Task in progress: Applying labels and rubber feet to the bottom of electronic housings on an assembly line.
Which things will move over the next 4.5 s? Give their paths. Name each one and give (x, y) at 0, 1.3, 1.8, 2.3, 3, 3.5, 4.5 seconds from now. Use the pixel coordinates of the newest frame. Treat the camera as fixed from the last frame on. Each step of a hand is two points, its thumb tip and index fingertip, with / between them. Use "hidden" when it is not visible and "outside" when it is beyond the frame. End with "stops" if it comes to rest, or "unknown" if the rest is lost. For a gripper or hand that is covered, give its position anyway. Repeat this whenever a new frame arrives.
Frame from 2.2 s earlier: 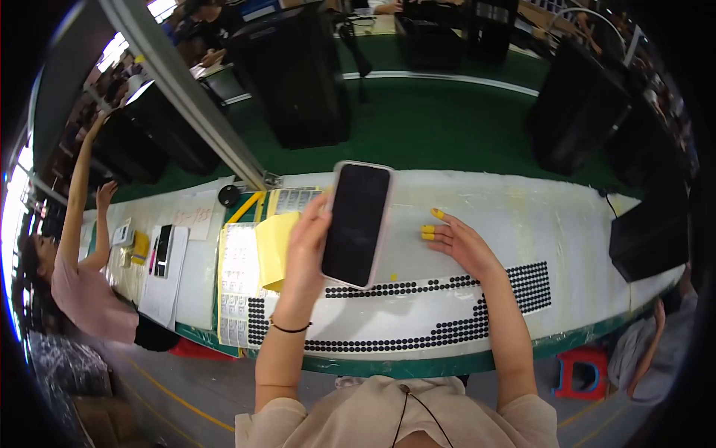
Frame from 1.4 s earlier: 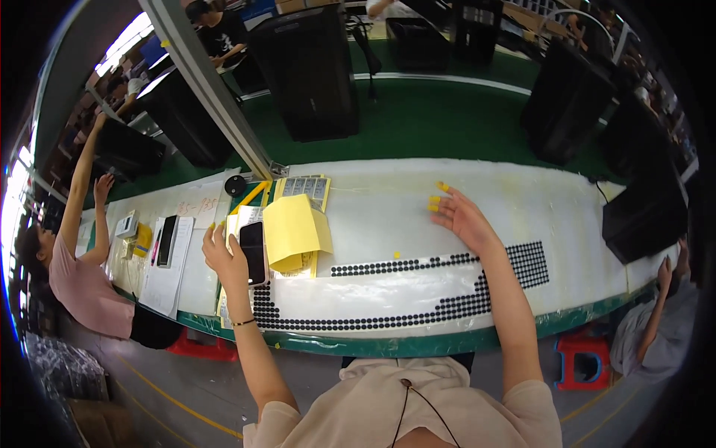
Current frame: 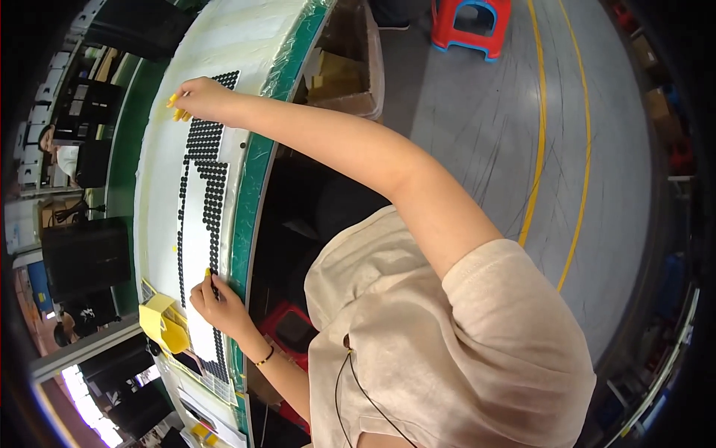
black electronic housing: (87, 258) (87, 258) (87, 239) (79, 242) (123, 224) (84, 212) (120, 189)
left hand: (213, 279)/(207, 275) (198, 283)/(173, 282) (47, 259)/(65, 286) (49, 275)/(57, 292) (90, 287)/(86, 264) (55, 279)/(50, 293) (147, 320)/(147, 320)
right hand: (173, 107)/(174, 109) (178, 138)/(177, 143) (175, 164)/(176, 169) (136, 155)/(143, 158) (112, 198)/(130, 214) (78, 200)/(81, 194) (152, 161)/(141, 151)

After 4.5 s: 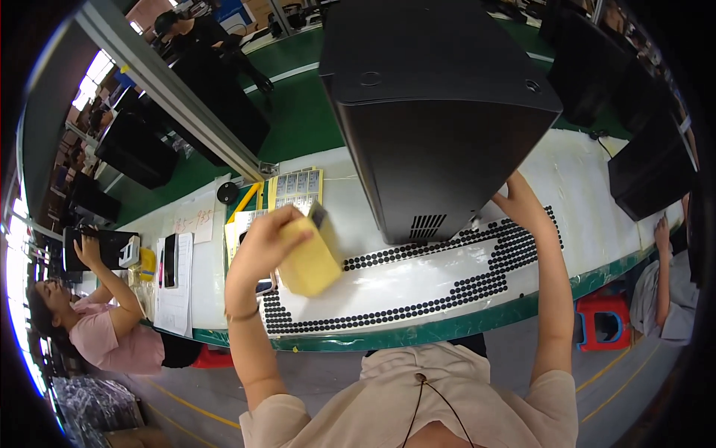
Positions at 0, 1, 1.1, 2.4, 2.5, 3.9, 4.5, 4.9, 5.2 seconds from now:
black electronic housing: (431, 123) (408, 115) (408, 115) (408, 115) (408, 115) (408, 115) (428, 106) (440, 162) (424, 201)
yellow backing sheet: (309, 258) (423, 317) (423, 316) (487, 285) (488, 284) hidden hidden hidden hidden
silver product label: (317, 215) hidden hidden (526, 268) (534, 251) hidden (670, 214) (519, 169) (487, 253)
left hand: (309, 235)/(302, 227) (470, 300)/(477, 289) (469, 299)/(476, 290) (455, 252)/(454, 247) (456, 251)/(455, 246) (376, 282)/(379, 272) (356, 88)/(321, 21) (385, 332)/(306, 192) (397, 395)/(313, 327)
right hand: (488, 187)/(490, 162) (488, 295)/(500, 286) (488, 294)/(501, 285) (527, 277)/(545, 257) (530, 274)/(555, 245) (587, 301)/(594, 302) (677, 220)/(681, 214) (569, 80)/outside (465, 162)/(422, 16)

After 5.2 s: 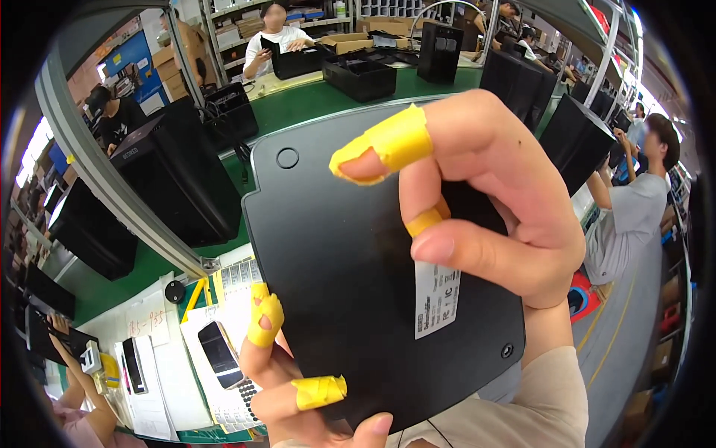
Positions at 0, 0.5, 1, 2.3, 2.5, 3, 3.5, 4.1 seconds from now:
black electronic housing: (375, 269) (383, 274) (381, 274) (364, 190) stops
silver product label: (436, 293) (442, 305) (435, 306) (353, 119) stops
left hand: (410, 414)/(343, 377) (399, 418)/(367, 410) (404, 419)/(373, 406) (294, 181)/(292, 132) (293, 218)/(267, 168) (416, 338)/(419, 320) (413, 341)/(423, 318) (417, 337)/(427, 318)
right hand: (413, 249)/(377, 154) (421, 262)/(397, 147) (408, 275)/(373, 182) (454, 260)/(450, 254) (446, 297)/(443, 292) (446, 304)/(441, 298) stops

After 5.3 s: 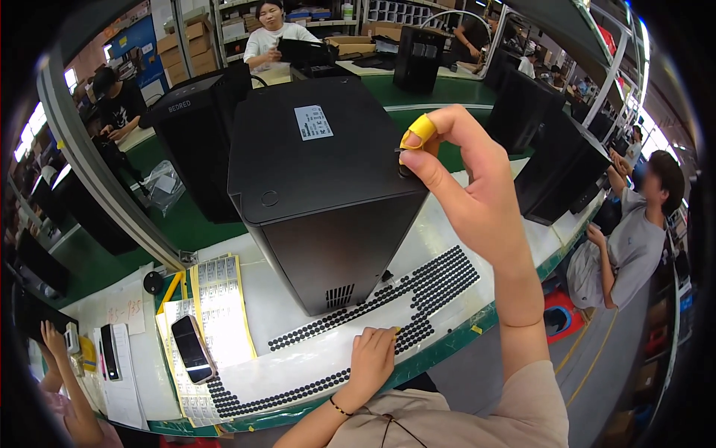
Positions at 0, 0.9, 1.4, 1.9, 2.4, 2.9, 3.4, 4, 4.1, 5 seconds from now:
round black rubber foot: (401, 152) (419, 184) (420, 180) (420, 176) stops
round black rubber foot: hidden hidden (274, 175) (268, 187) (262, 199) stops
round black rubber foot: hidden hidden hidden hidden (368, 74) (357, 74) (358, 79) (351, 78) stops
round black rubber foot: hidden hidden hidden hidden (108, 256) (170, 247) (208, 181) (272, 82) (272, 83) hidden
left hand: (396, 344)/(400, 330) (254, 228)/(215, 189) (262, 184)/(255, 144) (263, 219)/(278, 194) (116, 264)/(73, 250) (169, 255)/(123, 241) (205, 188)/(169, 163) (266, 84)/(263, 54) (266, 84)/(268, 48) (248, 104)/(242, 59)
right hand: (412, 162)/(420, 148) (429, 184)/(450, 178) (430, 186)/(443, 179) (434, 188)/(446, 178) (379, 72)/(379, 69) (357, 72)/(363, 76) (380, 83)/(370, 84) (405, 176)/(396, 156) (407, 181)/(398, 161) (373, 260)/(378, 225)

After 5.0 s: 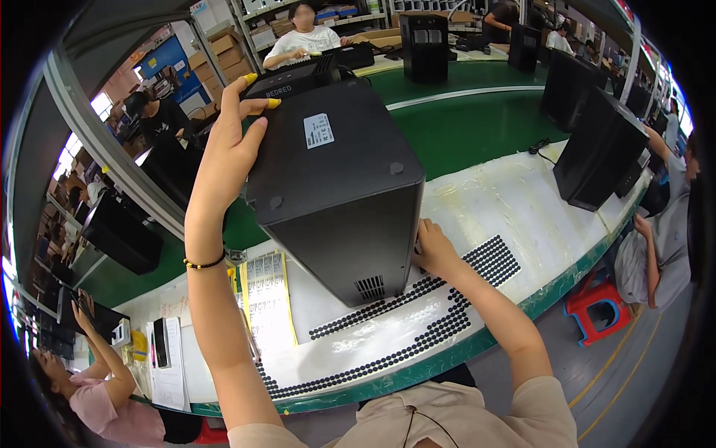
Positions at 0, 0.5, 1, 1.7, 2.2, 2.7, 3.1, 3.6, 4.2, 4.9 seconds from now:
black electronic housing: (338, 196) (338, 196) (263, 208) (222, 160) (235, 154) stops
black electronic housing: (289, 83) (289, 83) (289, 83) (289, 83) (289, 83) (332, 121) (329, 118) (337, 215) (332, 193) (399, 188)
silver product label: (318, 130) (318, 130) (211, 161) (201, 130) (214, 105) (212, 103) (212, 103) (212, 103) (212, 103) hidden
left hand: (264, 122)/(252, 82) (338, 278)/(339, 272) (389, 280)/(402, 260) (296, 214)/(301, 201) (317, 219)/(325, 204) (332, 210)/(328, 195) (316, 186)/(324, 183) (315, 213)/(328, 197) (347, 213)/(301, 166) (345, 289)/(315, 255)
right hand: (410, 252)/(414, 217) (450, 182)/(461, 146) (247, 208)/(261, 122) (227, 162)/(235, 125) (232, 113)/(249, 93) (363, 53)/(382, 50) (368, 65)/(391, 57) (455, 167)/(427, 169) (450, 179)/(440, 169) (457, 218)/(454, 208)

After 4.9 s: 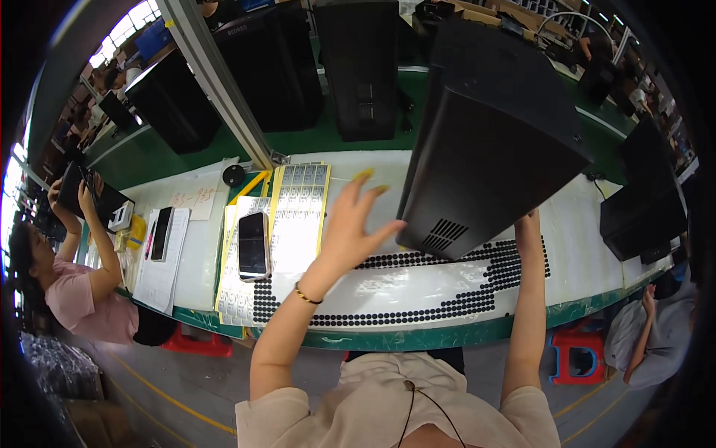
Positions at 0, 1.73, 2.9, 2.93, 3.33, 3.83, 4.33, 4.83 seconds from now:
black electronic housing: (487, 146) (477, 163) stops
yellow sheet of silver labels: (299, 213) (274, 167) (425, 299) (428, 301) (492, 304) (479, 346) (467, 343) (465, 334)
left hand: (392, 227)/(373, 181) (257, 219)/(250, 211) (394, 324)/(393, 315) (399, 332)/(398, 319) (456, 359)/(463, 325) (457, 358)/(461, 348) (449, 354)/(461, 337) (442, 341)/(448, 322)
right hand: (511, 201)/(509, 191) (561, 226)/(568, 224) (485, 300)/(494, 265) (484, 303)/(496, 269) (481, 354)/(496, 355) (482, 340)/(503, 330) (466, 341)/(480, 325) (489, 306)/(497, 309)

